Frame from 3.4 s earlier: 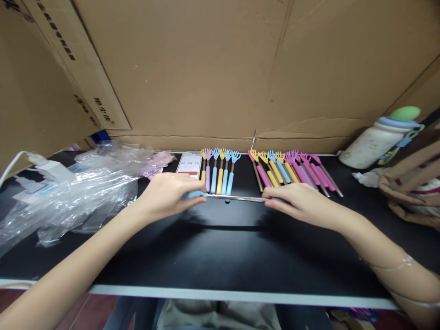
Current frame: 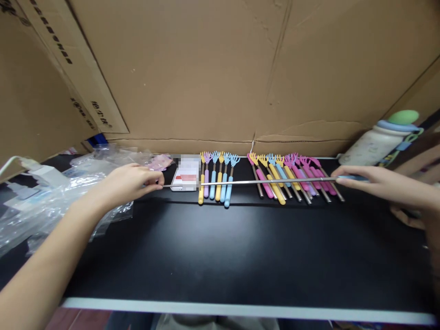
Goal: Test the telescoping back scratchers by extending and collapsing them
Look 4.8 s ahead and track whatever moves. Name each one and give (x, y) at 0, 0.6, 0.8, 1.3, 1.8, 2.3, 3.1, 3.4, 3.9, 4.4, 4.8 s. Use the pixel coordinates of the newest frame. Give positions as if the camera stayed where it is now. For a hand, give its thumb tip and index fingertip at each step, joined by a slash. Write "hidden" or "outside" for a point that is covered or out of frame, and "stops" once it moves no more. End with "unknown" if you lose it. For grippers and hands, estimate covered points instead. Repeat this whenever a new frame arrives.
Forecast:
blue telescoping back scratcher: (237, 182) (223, 171) (222, 171) (229, 168) (237, 166) (243, 162) (247, 161) (244, 165) (242, 177) (243, 177) (243, 172)
left hand: (161, 184)/(158, 185) (167, 173)/(175, 167) (163, 173)/(169, 169) (166, 171)/(164, 167) (158, 169)/(156, 167) (146, 161)/(142, 161) (134, 152)/(125, 153) (148, 157)/(142, 157) (175, 171)/(172, 170) (178, 175)/(176, 176) (175, 178)/(174, 170)
right hand: (337, 181)/(333, 182) (313, 178)/(302, 170) (308, 177)/(303, 174) (322, 166)/(336, 173) (330, 165)/(345, 172) (354, 158)/(365, 165) (368, 154)/(376, 159) (347, 155)/(353, 161) (309, 165)/(319, 171) (309, 169)/(319, 170) (309, 177)/(314, 177)

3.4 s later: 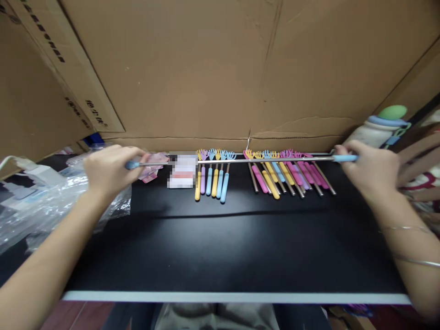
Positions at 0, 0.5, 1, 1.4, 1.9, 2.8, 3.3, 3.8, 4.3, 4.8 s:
blue telescoping back scratcher: (239, 161) (238, 173) (239, 173) (239, 168) (237, 166) (232, 170) (231, 182) (232, 188) (232, 197) (230, 202)
left hand: (145, 154)/(139, 155) (171, 167)/(169, 167) (175, 172)/(173, 173) (172, 174)/(171, 167) (165, 169)/(158, 161) (170, 172)/(167, 166) (187, 181)/(180, 179) (191, 186)/(184, 183) (205, 196)/(197, 195) (210, 200)/(206, 199)
right hand: (339, 150)/(345, 156) (302, 160)/(312, 166) (303, 164)/(312, 165) (302, 172)/(307, 171) (302, 170)/(308, 170) (291, 175)/(297, 179) (272, 187)/(276, 190) (268, 192)/(277, 191) (255, 201)/(266, 199) (246, 206)/(258, 205)

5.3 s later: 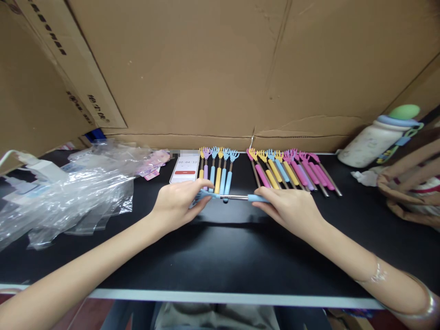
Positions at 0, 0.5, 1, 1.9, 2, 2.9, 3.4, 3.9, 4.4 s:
blue telescoping back scratcher: (235, 197) (236, 196) (237, 198) (239, 182) (242, 175) (251, 161) (253, 166) (255, 178) (248, 181)
left hand: (207, 195)/(208, 188) (207, 192)/(208, 190) (207, 198)/(209, 198) (185, 182)/(186, 181) (176, 175)/(178, 173) (144, 155)/(145, 153) (130, 166)/(132, 165) (123, 173)/(124, 174) (111, 173)/(112, 175)
right hand: (255, 203)/(261, 196) (257, 201)/(262, 196) (257, 203)/(261, 198) (279, 186)/(286, 186) (292, 179)/(296, 179) (345, 172)/(339, 169) (363, 177)/(358, 172) (379, 186)/(377, 179) (357, 192)/(361, 192)

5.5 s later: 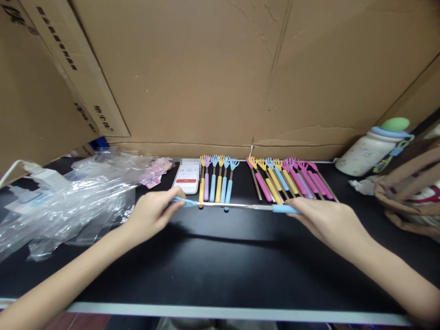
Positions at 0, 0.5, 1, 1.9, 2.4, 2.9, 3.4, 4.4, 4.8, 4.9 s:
blue telescoping back scratcher: (238, 205) (235, 212) (239, 220) (250, 190) (247, 190) (246, 192) (251, 192) (243, 210) (238, 209) (236, 208)
left hand: (184, 202)/(181, 205) (206, 208)/(204, 210) (215, 217)/(215, 217) (150, 184)/(147, 182) (147, 184)/(145, 181) (172, 196)/(173, 188) (167, 190)/(165, 191) (214, 206)/(206, 211) (229, 208)/(220, 210) (230, 207)/(221, 210)
right hand: (288, 213)/(289, 213) (260, 217)/(260, 216) (252, 225)/(254, 221) (335, 197)/(333, 192) (335, 198)/(332, 191) (330, 198)/(329, 194) (337, 198)/(339, 193) (259, 210)/(267, 213) (242, 210)/(246, 211) (240, 209)/(244, 209)

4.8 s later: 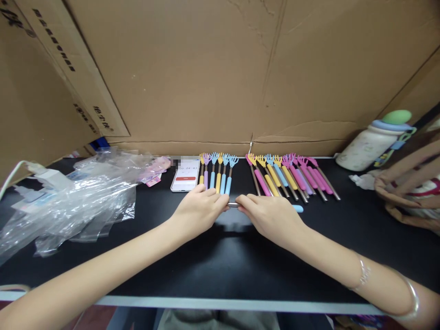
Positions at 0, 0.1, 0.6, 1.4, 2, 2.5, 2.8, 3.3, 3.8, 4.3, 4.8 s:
blue telescoping back scratcher: (236, 204) (235, 204) (246, 191) (253, 185) (254, 186) (245, 185) (244, 184) (244, 186) (245, 187) (237, 191) (237, 201)
left hand: (228, 203)/(219, 206) (228, 203)/(219, 205) (197, 188)/(187, 189) (163, 181)/(153, 182) (168, 184)/(161, 184) (162, 186)/(162, 184) (159, 185)/(156, 182) (160, 186)/(162, 184) (161, 188)/(161, 187) (173, 191)/(169, 190) (195, 200)/(189, 202)
right hand: (241, 205)/(245, 206) (239, 205)/(243, 205) (286, 193)/(290, 189) (341, 183)/(349, 183) (341, 187)/(345, 185) (333, 187)/(341, 185) (335, 186)/(342, 183) (332, 188)/(335, 184) (332, 188)/(336, 185) (304, 194)/(306, 192) (279, 203)/(286, 202)

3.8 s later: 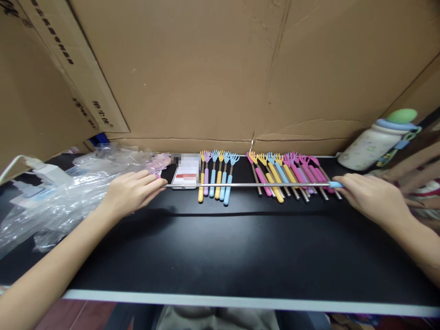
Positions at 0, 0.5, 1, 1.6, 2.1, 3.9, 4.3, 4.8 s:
blue telescoping back scratcher: (246, 185) (238, 189) (238, 199) (234, 201) (235, 202) (258, 185) (239, 175) (245, 182)
left hand: (162, 185)/(161, 184) (173, 188)/(169, 187) (195, 198)/(190, 199) (221, 199)/(212, 201) (226, 204)/(218, 204) (146, 181)/(132, 183) (137, 176)/(133, 175) (189, 183)/(182, 185)
right hand: (334, 187)/(338, 184) (306, 192)/(308, 191) (281, 201)/(288, 200) (250, 202)/(259, 202) (244, 207)/(245, 202) (361, 190)/(372, 186) (346, 179)/(347, 177) (292, 182)/(296, 185)

